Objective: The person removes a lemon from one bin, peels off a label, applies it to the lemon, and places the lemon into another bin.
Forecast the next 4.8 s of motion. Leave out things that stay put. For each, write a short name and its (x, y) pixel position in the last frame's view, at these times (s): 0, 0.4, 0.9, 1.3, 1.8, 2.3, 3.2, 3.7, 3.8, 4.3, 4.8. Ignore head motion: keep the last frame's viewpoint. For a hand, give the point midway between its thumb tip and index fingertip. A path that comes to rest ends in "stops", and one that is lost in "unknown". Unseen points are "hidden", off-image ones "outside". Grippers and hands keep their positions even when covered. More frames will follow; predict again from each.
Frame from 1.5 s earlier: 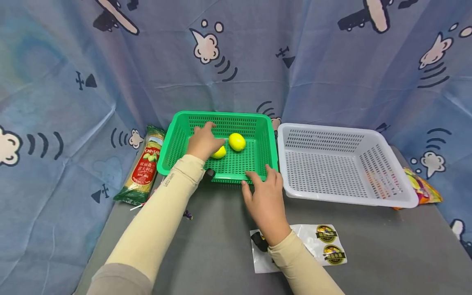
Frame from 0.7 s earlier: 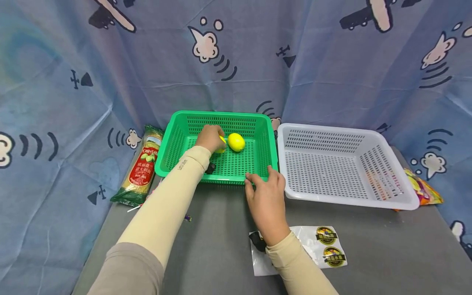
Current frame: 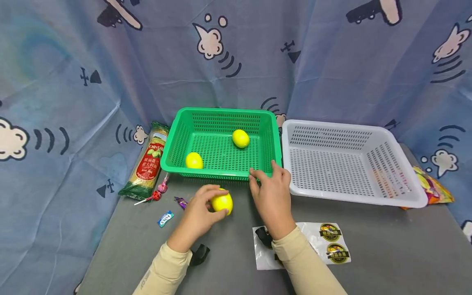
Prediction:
yellow lemon: (222, 202) (222, 207) (222, 207) (222, 207) (222, 207) (223, 207) (243, 211) (245, 215) (244, 215) (243, 207) (242, 207)
round black and gold label: (270, 239) (270, 239) (270, 239) (270, 239) (271, 233) (280, 230) (251, 214) (246, 218) (244, 216) (243, 209) (243, 203)
left hand: (236, 201) (236, 205) (276, 238) (276, 236) (278, 233) (242, 204) (254, 207) (250, 205) (248, 204) (247, 195) (245, 196)
right hand: (259, 174) (260, 173) (295, 203) (292, 231) (287, 231) (293, 231) (266, 213) (269, 212) (273, 207) (251, 205) (249, 201)

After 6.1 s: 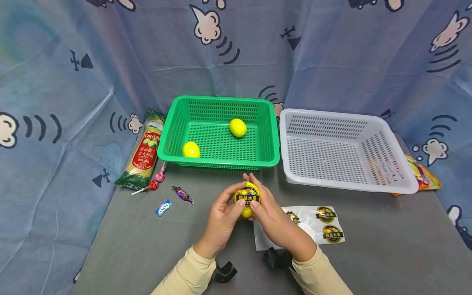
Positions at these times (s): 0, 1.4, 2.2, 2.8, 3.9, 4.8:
yellow lemon: (247, 199) (323, 148) (327, 159) stops
yellow lemon: (237, 128) (237, 128) (237, 128) (237, 128) (235, 122) (233, 205)
round black and gold label: (247, 197) (323, 149) (327, 157) (331, 163) stops
left hand: (254, 192) (337, 148) (272, 197) (240, 181) (249, 125) (254, 202)
right hand: (258, 187) (337, 180) (333, 166) (258, 163) (259, 164) (264, 162)

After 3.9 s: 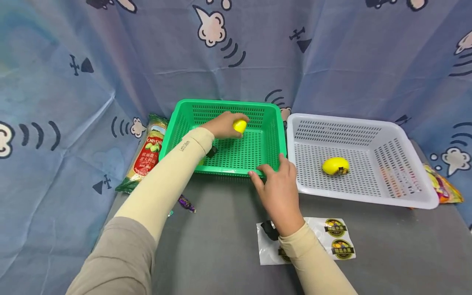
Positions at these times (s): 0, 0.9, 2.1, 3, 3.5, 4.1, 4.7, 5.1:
yellow lemon: (239, 126) (236, 215) (238, 212) (233, 198) (234, 197) (258, 210) stops
white sticker sheet: (307, 240) (307, 240) (298, 227) (299, 241) stops
round black and gold label: (284, 253) (284, 253) (285, 237) (290, 232) (280, 228) (266, 215) (266, 213) (260, 215)
left hand: (254, 129) (258, 213) (285, 225) (247, 202) (244, 197) (263, 205) (266, 200) (264, 201)
right hand: (263, 171) (268, 170) (305, 231) (305, 233) (295, 228) (280, 214) (280, 213) (282, 218)

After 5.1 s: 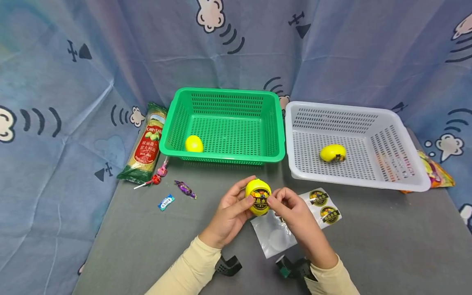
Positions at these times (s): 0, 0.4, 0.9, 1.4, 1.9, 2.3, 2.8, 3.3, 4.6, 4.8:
yellow lemon: (257, 197) (253, 190) (255, 192) (257, 198) (252, 192) (248, 193) (243, 192) (253, 182) (347, 170) (347, 170)
round black and gold label: (259, 199) (256, 190) (255, 192) (257, 196) (249, 188) (245, 191) (240, 191) (251, 180) hidden hidden
left hand: (263, 186) (256, 180) (257, 182) (262, 188) (251, 181) (255, 184) (254, 189) (262, 177) (325, 163) (290, 188)
right hand: (280, 202) (284, 183) (266, 184) (261, 189) (264, 196) (259, 201) (256, 203) (344, 170) (346, 176) (347, 175)

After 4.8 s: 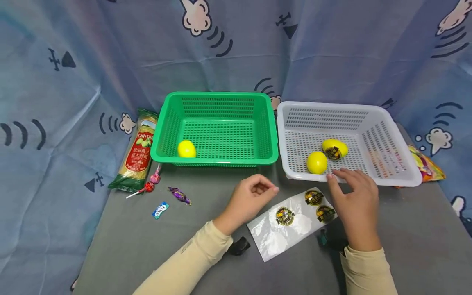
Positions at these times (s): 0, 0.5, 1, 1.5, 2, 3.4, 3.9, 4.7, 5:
yellow lemon: (187, 149) (187, 149) (188, 149) (198, 136) (226, 207) (220, 204) (220, 204) (216, 204) (224, 200)
white sticker sheet: (291, 223) (291, 223) (291, 223) (291, 223) (291, 223) (282, 225) (270, 220) (266, 222) (266, 222)
round black and gold label: (285, 216) (285, 216) (285, 216) (285, 216) (285, 216) (285, 216) (269, 219) (290, 211) (270, 210)
left hand: (284, 189) (241, 193) (202, 143) (213, 135) (242, 202) (278, 219) (272, 210) (234, 207) (239, 198)
right hand: (340, 173) (265, 156) (253, 160) (253, 161) (253, 160) (297, 214) (283, 210) (304, 208) (284, 207)

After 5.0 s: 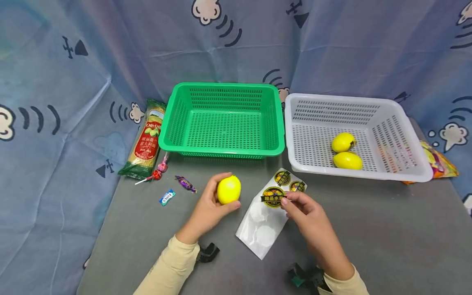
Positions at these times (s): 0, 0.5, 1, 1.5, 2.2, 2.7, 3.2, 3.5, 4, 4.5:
yellow lemon: (229, 190) (249, 191) (254, 192) (248, 187) (254, 196) (248, 193) (245, 190) (244, 190) (243, 188) (241, 186)
round black and gold label: (274, 197) (257, 195) (256, 197) (249, 187) (254, 197) (248, 190) (246, 189) (245, 187) stops
left hand: (244, 189) (256, 185) (257, 184) (248, 177) (258, 186) (252, 183) (255, 185) (256, 184) (255, 185) (252, 187)
right hand: (289, 199) (271, 197) (274, 200) (270, 184) (255, 188) (259, 186) (264, 184) (260, 184) (260, 183) (312, 168)

